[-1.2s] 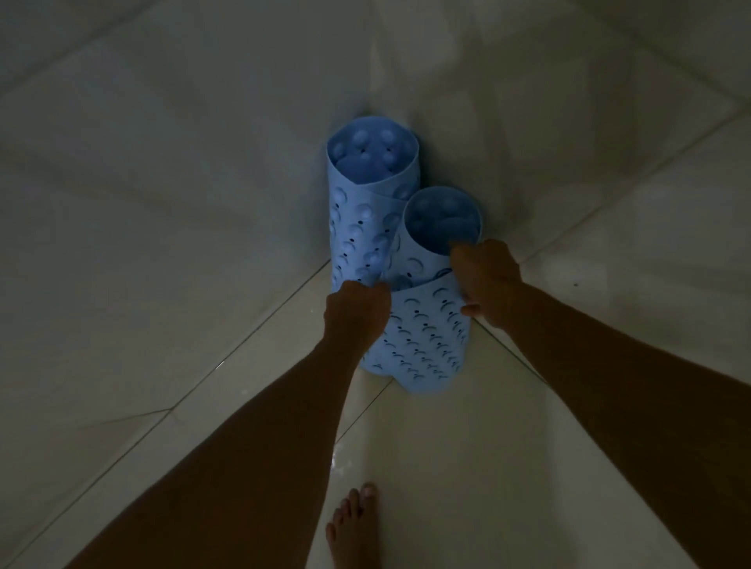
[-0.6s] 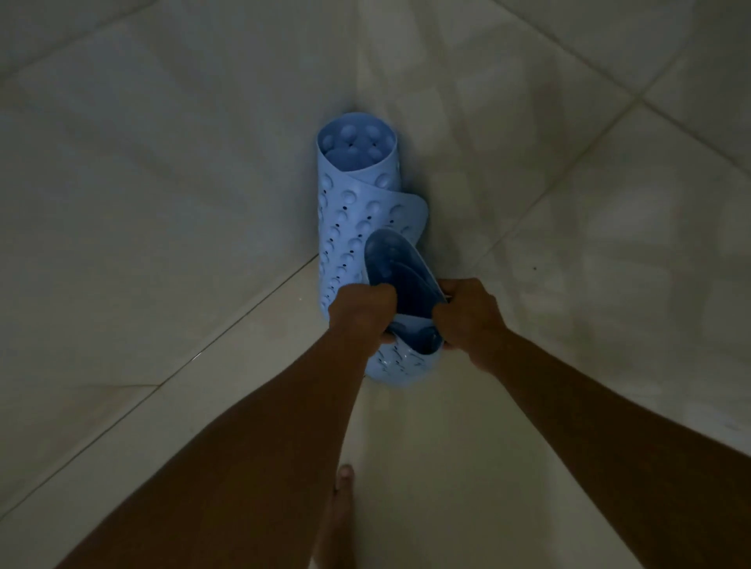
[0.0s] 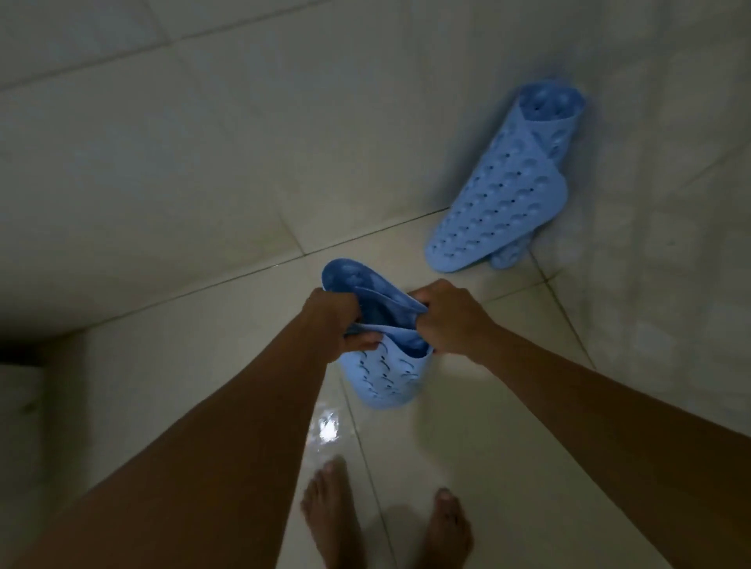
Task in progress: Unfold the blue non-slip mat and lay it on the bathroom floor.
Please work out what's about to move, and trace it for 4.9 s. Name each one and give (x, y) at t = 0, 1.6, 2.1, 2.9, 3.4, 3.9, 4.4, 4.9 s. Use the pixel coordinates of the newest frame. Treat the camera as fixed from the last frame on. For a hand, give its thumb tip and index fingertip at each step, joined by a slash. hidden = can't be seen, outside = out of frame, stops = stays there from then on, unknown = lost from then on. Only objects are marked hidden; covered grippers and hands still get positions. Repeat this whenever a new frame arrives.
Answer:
blue non-slip bath mat: (379, 334) (202, 426) (218, 402) (260, 444) (288, 402) (298, 395) (292, 404) (296, 402)
left hand: (357, 314)/(346, 301) (194, 397)/(210, 389) (184, 394)/(170, 389) (213, 387)/(215, 376) (242, 352)/(240, 340) (257, 342)/(252, 316) (295, 352)/(268, 334) (300, 354)/(275, 340)
right hand: (415, 317)/(415, 326) (304, 348)/(293, 306) (329, 325)/(338, 326) (346, 345)/(356, 338) (351, 316)/(356, 298) (360, 313)/(355, 289) (329, 353)/(335, 325) (330, 348)/(338, 316)

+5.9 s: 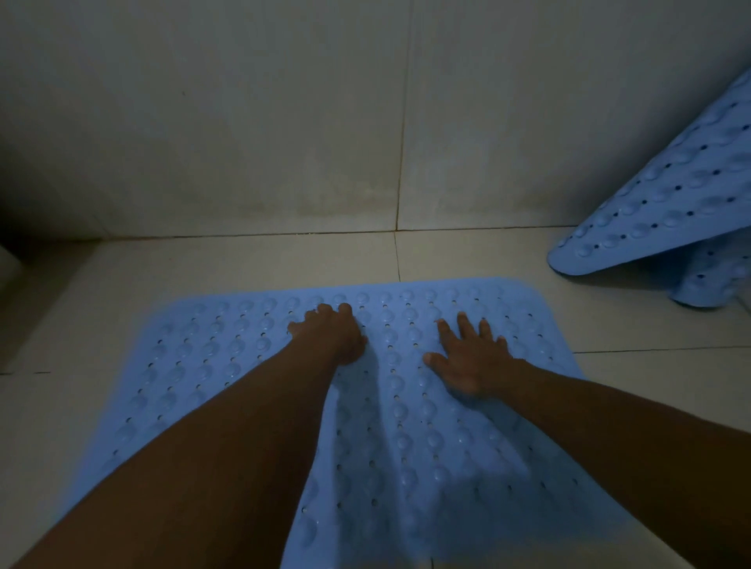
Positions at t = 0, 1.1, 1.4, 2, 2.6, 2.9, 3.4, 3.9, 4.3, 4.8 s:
left hand: (363, 334)/(340, 302) (399, 235)/(383, 193) (433, 271)/(415, 234) (459, 292)/(440, 267) (452, 307)/(432, 279) (450, 307)/(427, 278) (437, 296)/(410, 265) (330, 302)/(309, 273) (328, 303)/(310, 280) (311, 309)/(290, 282)
right hand: (425, 351)/(442, 316) (446, 249)/(466, 221) (470, 286)/(487, 258) (477, 292)/(481, 270) (477, 310)/(485, 286) (477, 311)/(487, 284) (469, 303)/(487, 276) (366, 295)/(392, 265) (367, 299)/(395, 275) (360, 303)/(390, 275)

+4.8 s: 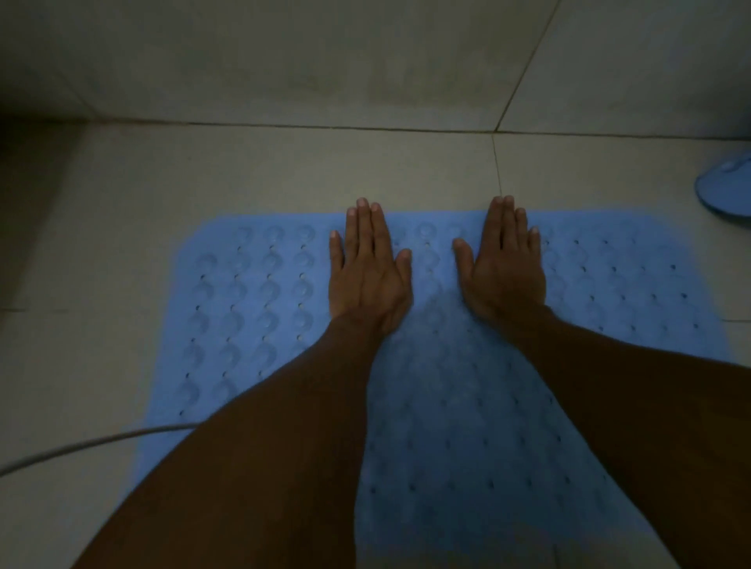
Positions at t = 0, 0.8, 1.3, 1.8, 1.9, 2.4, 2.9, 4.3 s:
left hand: (401, 248)/(369, 206) (250, 379)/(215, 330) (254, 380)/(221, 330) (275, 416)/(226, 357) (311, 418)/(261, 356) (484, 406)/(449, 343) (512, 399)/(476, 346) (655, 395)/(608, 318)
right hand: (460, 240)/(500, 202) (294, 365)/(337, 318) (296, 366)/(337, 316) (336, 392)/(385, 332) (381, 391)/(432, 331) (536, 397)/(567, 340) (549, 399)/(574, 349) (705, 397)/(731, 332)

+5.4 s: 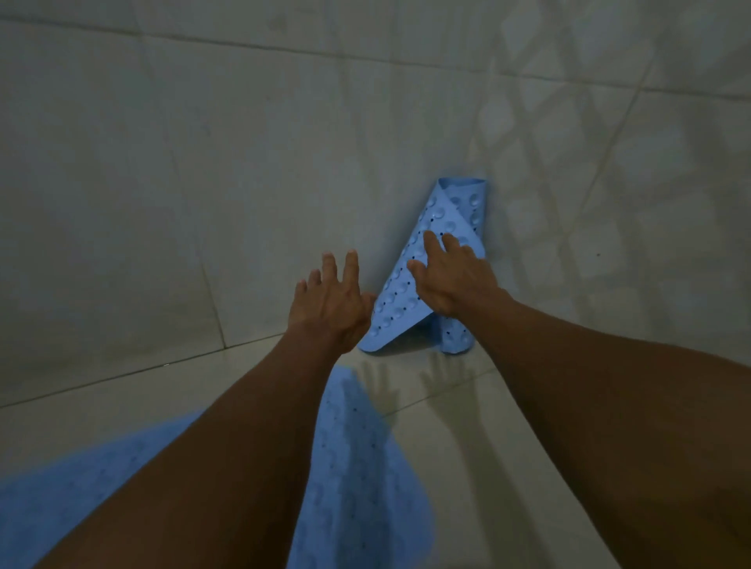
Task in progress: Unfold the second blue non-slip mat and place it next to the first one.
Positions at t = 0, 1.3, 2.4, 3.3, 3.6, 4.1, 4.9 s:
blue non-slip bath mat: (432, 267) (443, 258) (340, 275) (180, 561) outside outside outside
left hand: (370, 289)/(349, 247) (426, 254)/(419, 243) (162, 165)/(85, 156) outside unknown
right hand: (412, 259)/(431, 235) (475, 192)/(476, 196) (422, 146)/(418, 136) (336, 446)/(322, 372) (311, 548)/(287, 470) outside outside

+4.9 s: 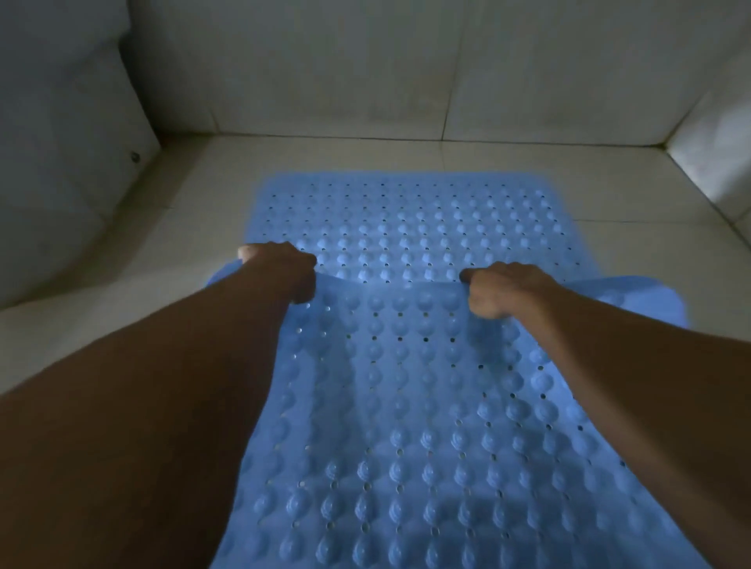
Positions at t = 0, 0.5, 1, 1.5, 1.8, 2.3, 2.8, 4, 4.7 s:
blue non-slip bath mat: (428, 422) (427, 420) (416, 424) (415, 424) (412, 422) (410, 418) (412, 418) (424, 424) (424, 424)
left hand: (295, 283)/(306, 271) (308, 297)/(311, 289) (289, 315)/(284, 298) (288, 310)/(289, 294) (293, 306)/(294, 295) (292, 298)/(295, 293) (294, 302)/(297, 296) (381, 267)/(368, 244) (543, 291)/(524, 251)
right hand: (484, 294)/(465, 285) (481, 302)/(465, 300) (456, 313)/(447, 301) (457, 316)/(456, 304) (460, 314)/(455, 299) (463, 311)/(455, 298) (471, 310)/(459, 299) (475, 284)/(487, 268) (613, 302)/(609, 271)

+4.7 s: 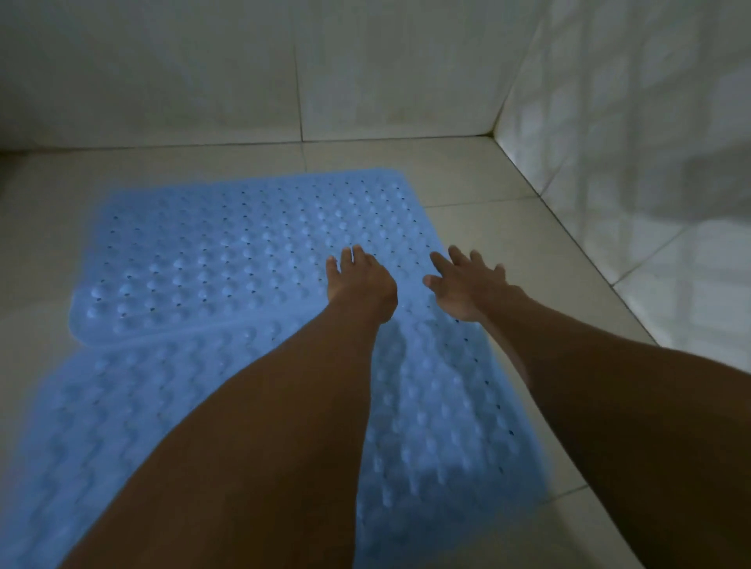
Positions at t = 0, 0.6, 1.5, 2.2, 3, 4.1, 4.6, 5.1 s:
left hand: (378, 280)/(362, 247) (383, 324)/(363, 299) (380, 329)/(358, 303) (380, 325)/(359, 298) (134, 359)/(110, 328) (141, 365)/(120, 336) (138, 363)/(116, 335) (103, 457)/(74, 420)
right hand: (433, 280)/(432, 254) (418, 320)/(413, 299) (416, 323)/(427, 295) (416, 324)/(425, 296) (183, 358)/(206, 320) (179, 367)/(212, 328) (179, 369)/(209, 330) (175, 443)/(210, 400)

